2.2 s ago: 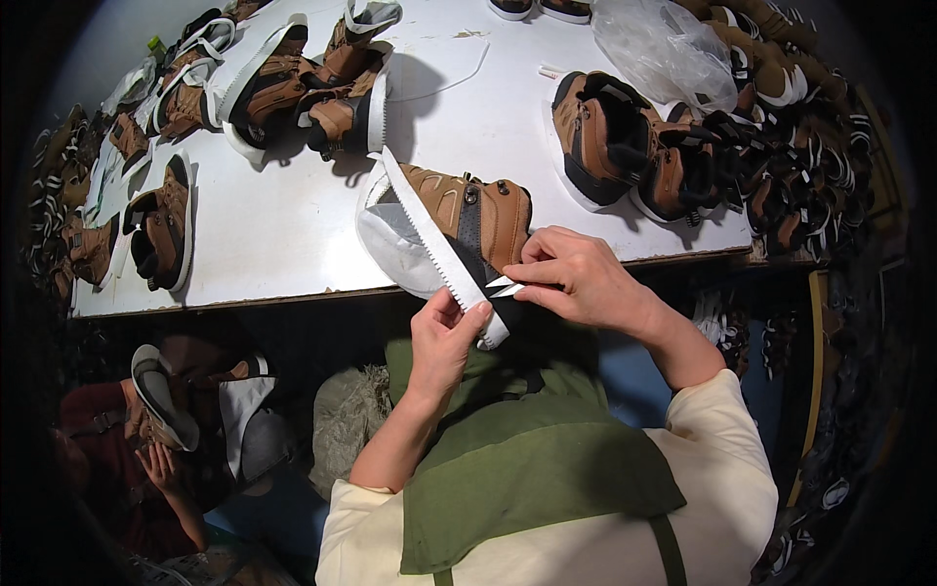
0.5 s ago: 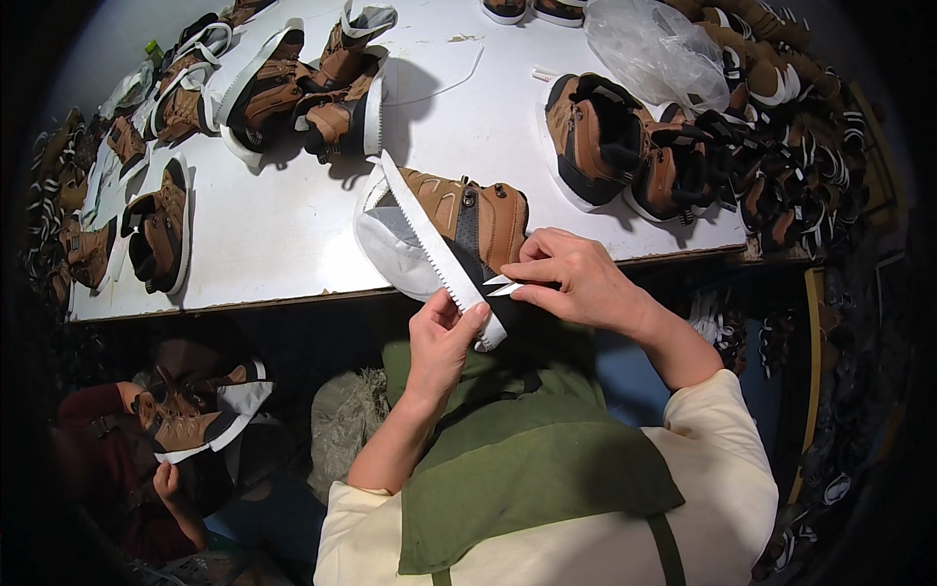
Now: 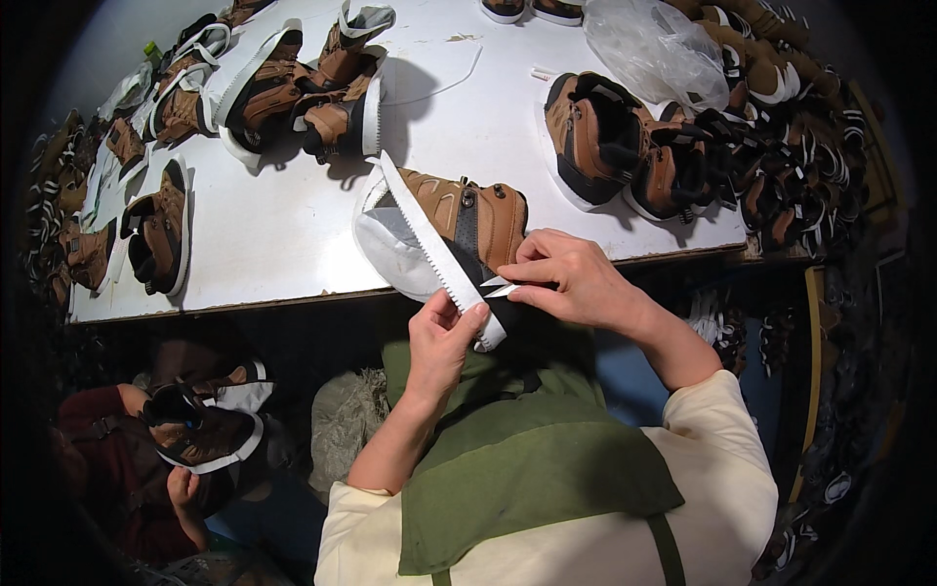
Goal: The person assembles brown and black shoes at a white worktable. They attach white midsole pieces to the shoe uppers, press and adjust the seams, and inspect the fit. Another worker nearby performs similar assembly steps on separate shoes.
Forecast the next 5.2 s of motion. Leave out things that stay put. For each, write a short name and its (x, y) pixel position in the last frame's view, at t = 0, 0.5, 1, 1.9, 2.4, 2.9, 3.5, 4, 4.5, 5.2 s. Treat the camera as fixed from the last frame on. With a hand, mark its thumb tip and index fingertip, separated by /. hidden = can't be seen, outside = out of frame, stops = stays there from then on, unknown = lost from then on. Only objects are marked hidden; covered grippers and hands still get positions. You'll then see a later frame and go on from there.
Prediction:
left hand: (483, 305)/(480, 289) (483, 305)/(480, 289) (483, 305)/(480, 289) (480, 303)/(477, 292) (480, 304)/(477, 290) (478, 303)/(476, 289) (476, 302)/(473, 295) (476, 304)/(474, 292) (477, 301)/(474, 297) (471, 290)/(470, 278)
right hand: (517, 296)/(504, 269) (522, 294)/(508, 268) (517, 297)/(505, 270) (511, 293)/(500, 271) (508, 289)/(502, 276) (503, 285)/(500, 273) (502, 282)/(499, 273) (499, 276)/(509, 272) (500, 279)/(508, 273) (507, 279)/(509, 259)

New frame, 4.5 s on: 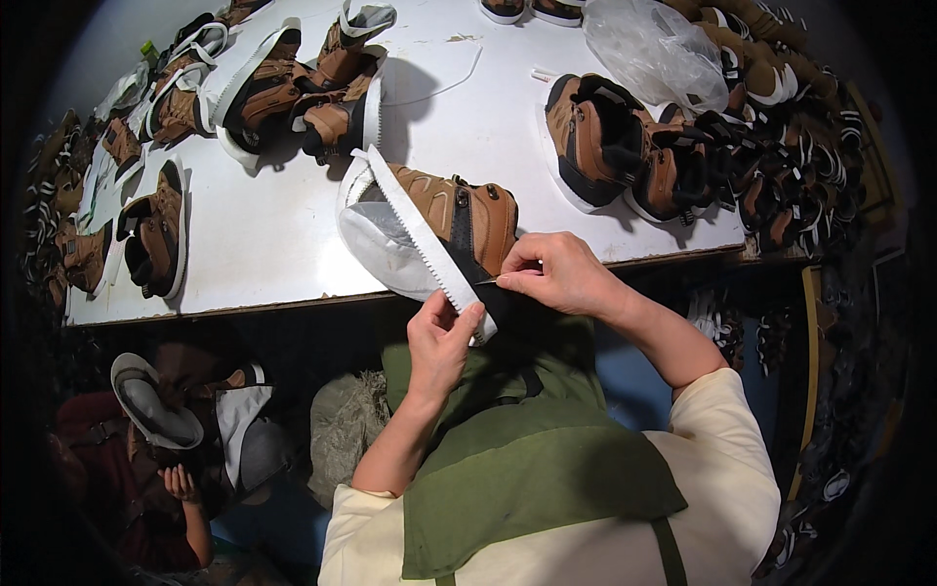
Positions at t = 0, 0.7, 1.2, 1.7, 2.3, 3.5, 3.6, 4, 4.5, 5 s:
brown and black high-top shoe with white sole strip: (436, 236) (442, 223) (444, 223) (444, 223) (460, 217) (513, 200) stops
small metal thread snips: (498, 280) (502, 271) (500, 273) (504, 278) (522, 271) (533, 259) (533, 259) (533, 263) (534, 265) (522, 261)
left hand: (479, 303)/(476, 299) (474, 292)/(472, 280) (475, 294)/(474, 283) (476, 294)/(474, 284) (486, 300)/(483, 279) (489, 266)/(487, 257) (488, 266)/(487, 257) (486, 273)/(486, 257) (490, 260)/(490, 249) (483, 264)/(485, 259)
right hand: (503, 281)/(510, 275) (510, 281)/(512, 261) (509, 282)/(509, 260) (515, 288)/(513, 266) (533, 287)/(532, 262) (538, 275)/(543, 249) (538, 275)/(543, 249) (540, 279)/(545, 253) (539, 282)/(544, 256) (530, 278)/(538, 261)

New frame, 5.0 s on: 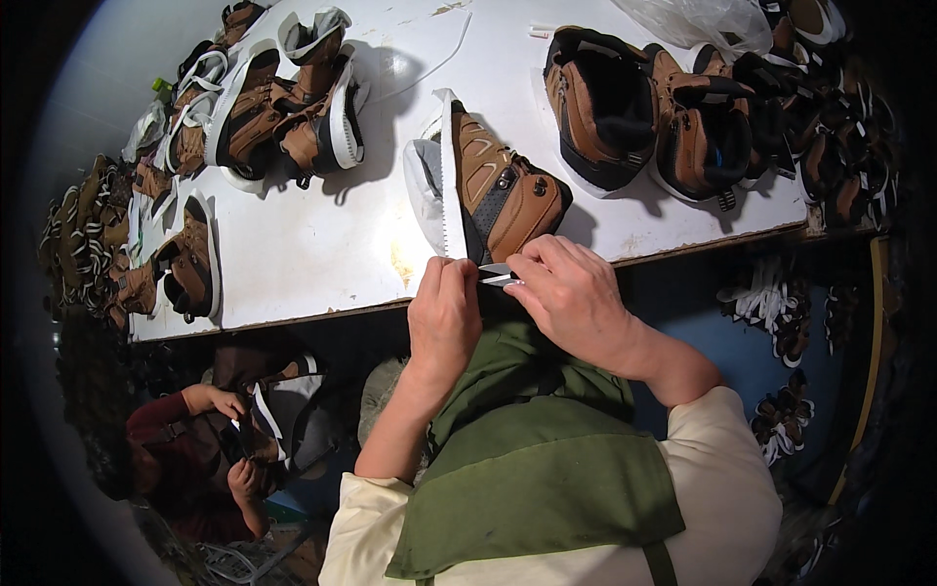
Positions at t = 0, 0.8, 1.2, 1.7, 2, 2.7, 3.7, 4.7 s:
brown and black high-top shoe with white sole strip: (488, 198) (485, 196) (485, 196) (491, 205) (491, 205) (477, 197) (436, 223) (442, 223)
small metal thread snips: (504, 274) (499, 269) (498, 268) (516, 263) (599, 231) (567, 234) (537, 216) (545, 234)
left hand: (469, 274)/(468, 271) (470, 273)/(472, 271) (473, 272)/(473, 270) (442, 280)/(443, 280) (458, 381)/(446, 390) (484, 277)/(452, 240) (423, 281)/(437, 260) (445, 297)/(443, 260)
right hand: (515, 292)/(521, 273) (509, 284)/(515, 270) (510, 282)/(516, 271) (528, 274)/(531, 256) (573, 243)/(581, 231) (534, 258)/(540, 240) (513, 242)/(518, 219) (518, 257)/(524, 239)

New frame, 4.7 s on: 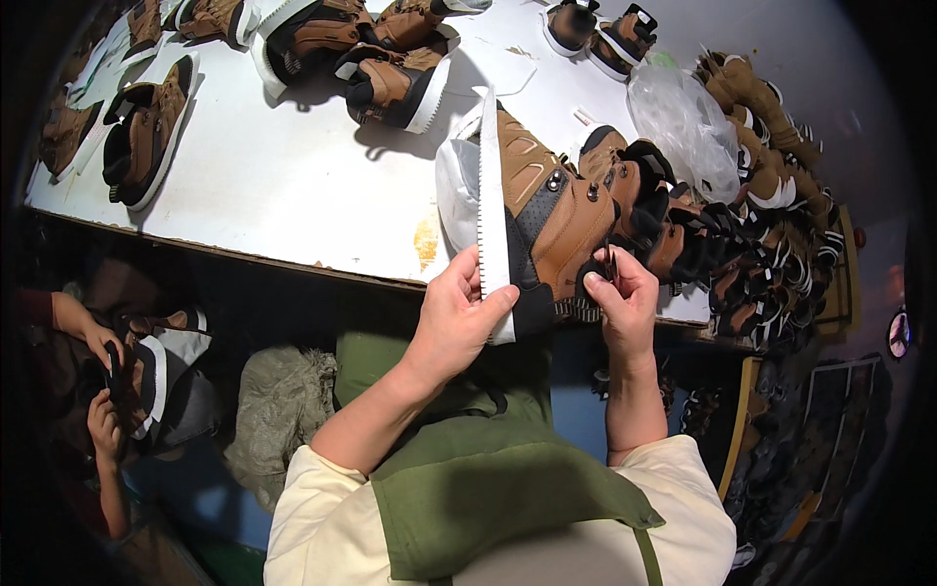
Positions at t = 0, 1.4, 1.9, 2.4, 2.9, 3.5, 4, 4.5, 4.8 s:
brown and black high-top shoe with white sole strip: (533, 227) (511, 219) (509, 218) (508, 218) (512, 219) (525, 220) (538, 229) (585, 232) (580, 220)
small metal thread snips: (611, 267) (585, 283) (570, 272) (568, 270) (576, 271) (640, 264) (656, 257) (673, 255) (668, 227)
left hand: (515, 289)/(509, 257) (531, 290)/(520, 253) (530, 293)/(522, 255) (534, 295)/(521, 252) (532, 295)/(521, 252) (519, 287)/(510, 238) (521, 291)/(516, 239) (541, 267)/(554, 233) (527, 242)/(548, 219)
right hand: (584, 276)/(586, 265) (561, 281)/(576, 268) (555, 278)/(572, 269) (553, 271)/(572, 268) (564, 271)/(573, 265) (600, 259)/(603, 252) (624, 259)/(624, 227) (648, 253)/(633, 250) (642, 228)/(633, 232)

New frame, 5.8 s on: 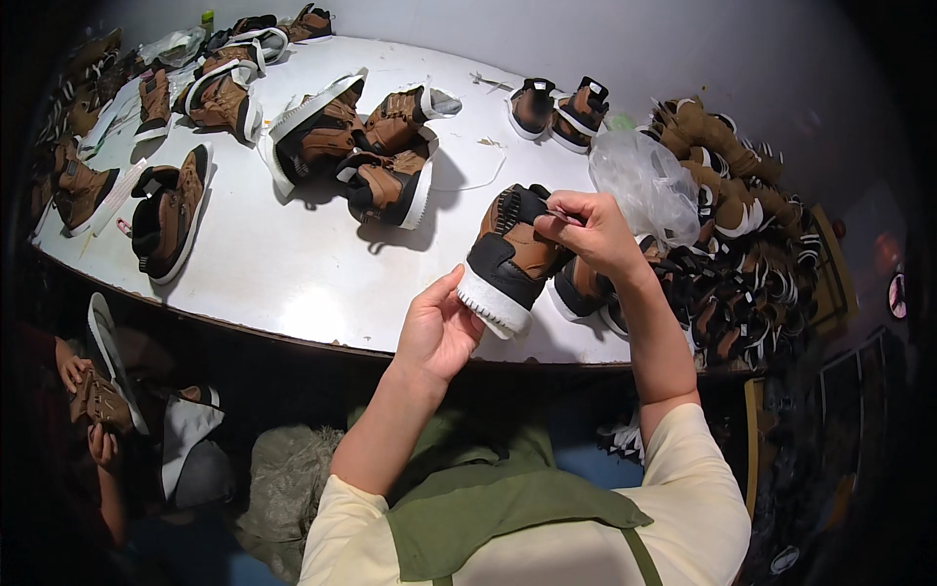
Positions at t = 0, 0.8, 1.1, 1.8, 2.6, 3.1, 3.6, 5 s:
brown and black high-top shoe with white sole strip: (515, 256) (508, 251) (509, 254) (509, 254) (492, 247) (463, 264) (467, 262) (474, 237)
small metal thread snips: (565, 217) (596, 244) (596, 251) (598, 266) (548, 308) (563, 287) (533, 314) (538, 281)
left hand: (452, 264)/(475, 262) (485, 285)/(492, 260) (488, 288)/(493, 264) (506, 301)/(500, 269) (473, 285)/(490, 276) (434, 279)/(461, 276) (428, 267)/(457, 257) (404, 256)/(404, 236)
right hand: (538, 225)/(562, 236) (565, 261)/(559, 245) (570, 268)/(560, 247) (567, 280)/(563, 245) (529, 297)/(533, 278) (555, 279)/(519, 274) (523, 306)/(508, 322) (520, 271)/(523, 292)

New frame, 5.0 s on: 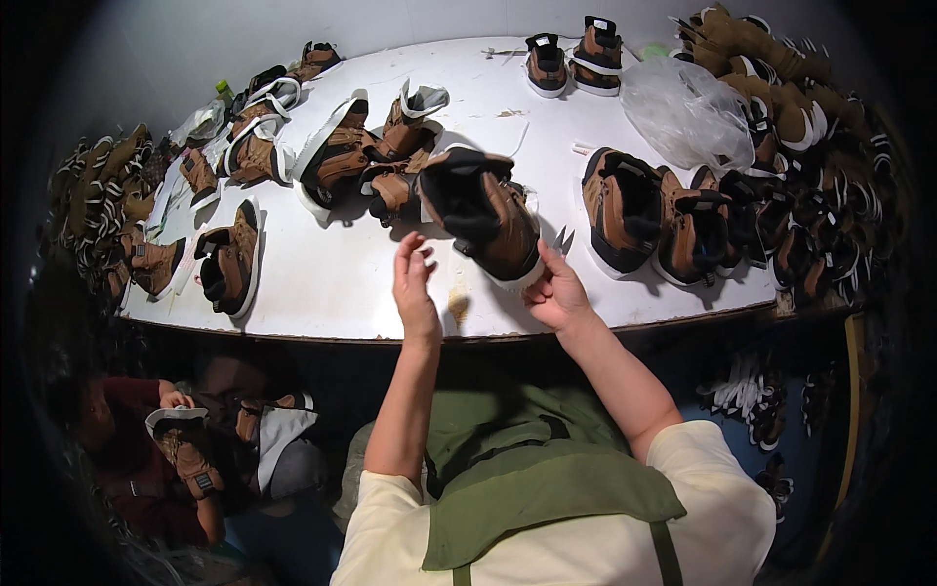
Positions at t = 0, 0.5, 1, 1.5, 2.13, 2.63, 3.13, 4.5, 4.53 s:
brown and black high-top shoe with white sole strip: (485, 215) (498, 180) (496, 186) (455, 204) (403, 191) (381, 223) (381, 217) (376, 246) (378, 249)
small metal thread snips: (562, 245) (576, 217) (572, 217) (532, 235) (482, 211) (442, 211) hidden hidden hidden
left hand: (413, 251)/(416, 232) (443, 207)/(429, 163) (519, 207)/(474, 168) (456, 237)/(419, 226) (403, 208)/(406, 217) (387, 234)/(385, 252) (384, 276)/(356, 219) (387, 272)/(333, 222) (390, 278)/(333, 223)
right hand: (541, 238)/(548, 260) (561, 202)/(563, 225) (551, 198)/(551, 222) (500, 236)/(495, 242) (450, 207)/(468, 239) (417, 220)/(422, 238) (416, 186)/(427, 200) (432, 316)/(385, 168) (434, 314)/(386, 172)

